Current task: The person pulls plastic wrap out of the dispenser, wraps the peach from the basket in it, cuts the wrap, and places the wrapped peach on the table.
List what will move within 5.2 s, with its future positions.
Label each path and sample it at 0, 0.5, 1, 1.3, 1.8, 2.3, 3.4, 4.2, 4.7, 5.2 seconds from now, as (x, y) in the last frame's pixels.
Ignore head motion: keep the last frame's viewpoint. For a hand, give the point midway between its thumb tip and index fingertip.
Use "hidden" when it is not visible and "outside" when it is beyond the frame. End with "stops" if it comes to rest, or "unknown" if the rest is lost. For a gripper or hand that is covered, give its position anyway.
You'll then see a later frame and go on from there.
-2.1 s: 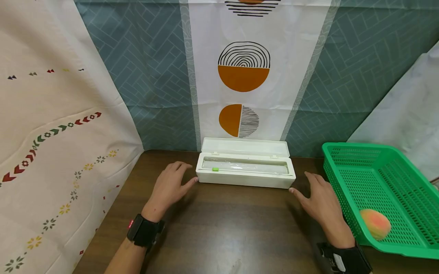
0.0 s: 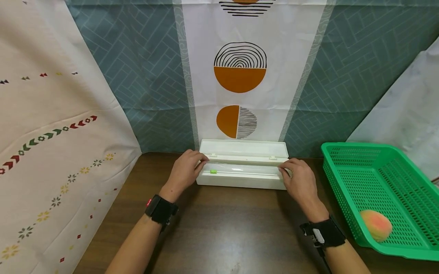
clear plastic wrap sheet: (243, 167) (243, 166) (243, 164) (242, 164) (243, 163) (243, 160) (244, 156) (244, 150) (244, 146) (245, 144)
left hand: (205, 162) (204, 161) (203, 158) (202, 157) (202, 154) (201, 151) (199, 139) (197, 129) (198, 124) (197, 119)
right hand: (279, 168) (281, 165) (282, 162) (282, 161) (284, 157) (286, 152) (288, 143) (292, 131) (293, 125) (295, 121)

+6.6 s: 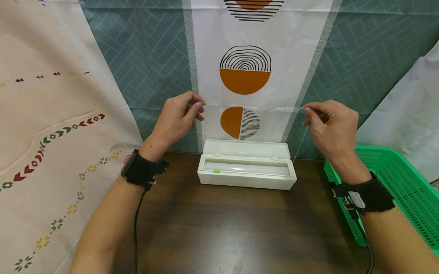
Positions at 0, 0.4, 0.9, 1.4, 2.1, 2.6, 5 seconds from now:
clear plastic wrap sheet: (250, 137) (250, 135) (251, 133) (251, 131) (252, 129) (253, 127) (260, 145)
left hand: (202, 105) (202, 100) (201, 96) (200, 93) (199, 88) (197, 84) (183, 118)
right hand: (305, 106) (308, 102) (310, 98) (312, 94) (316, 90) (319, 86) unknown

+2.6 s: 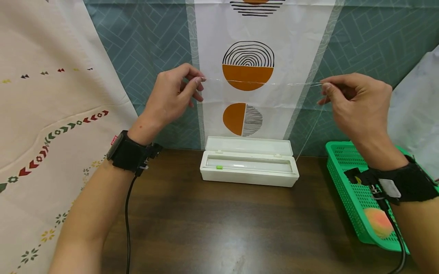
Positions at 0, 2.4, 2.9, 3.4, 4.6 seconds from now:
clear plastic wrap sheet: (256, 123) (262, 141) (261, 183) (258, 216) (247, 224)
left hand: (200, 80) (187, 113) (188, 167) (198, 216) outside

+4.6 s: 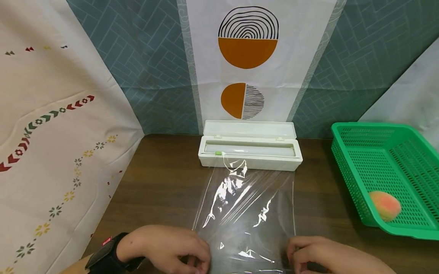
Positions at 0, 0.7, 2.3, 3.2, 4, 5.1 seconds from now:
yellow-pink peach: (384, 206) (384, 206) (384, 206) (383, 204) (391, 189) (277, 192)
left hand: outside outside (199, 268) (213, 242) (217, 241) (229, 240)

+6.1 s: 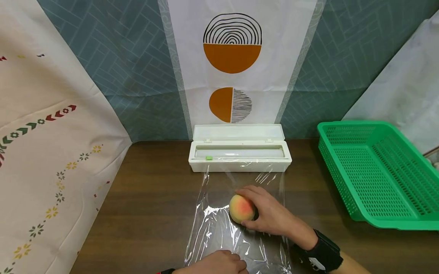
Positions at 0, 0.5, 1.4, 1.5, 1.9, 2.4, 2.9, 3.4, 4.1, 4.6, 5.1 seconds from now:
clear plastic wrap sheet: (241, 219) (241, 219) (242, 214) (242, 214) (242, 210) (242, 200) (243, 195) stops
left hand: outside outside (235, 259) (236, 257) (238, 242) (237, 219) (233, 218) (222, 201) (217, 195) (201, 195) (204, 196)
right hand: (237, 207) (239, 206) (249, 253) (249, 250) (250, 233) (241, 223) (257, 207) (260, 195) (257, 193) (264, 198) (268, 197)

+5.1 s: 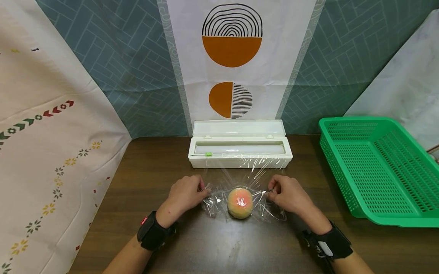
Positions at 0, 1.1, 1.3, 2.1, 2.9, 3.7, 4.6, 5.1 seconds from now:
clear plastic wrap sheet: (243, 189) (242, 186) (242, 185) (242, 178) (242, 175) stops
yellow-pink peach: (240, 202) (240, 202) (240, 200) (239, 192) (241, 185) (240, 179) stops
left hand: (203, 192) (239, 204) (238, 201) (238, 189) (238, 186) (237, 178) stops
right hand: (268, 193) (241, 203) (241, 201) (236, 196) (238, 186) (240, 180) (239, 174) (240, 173)

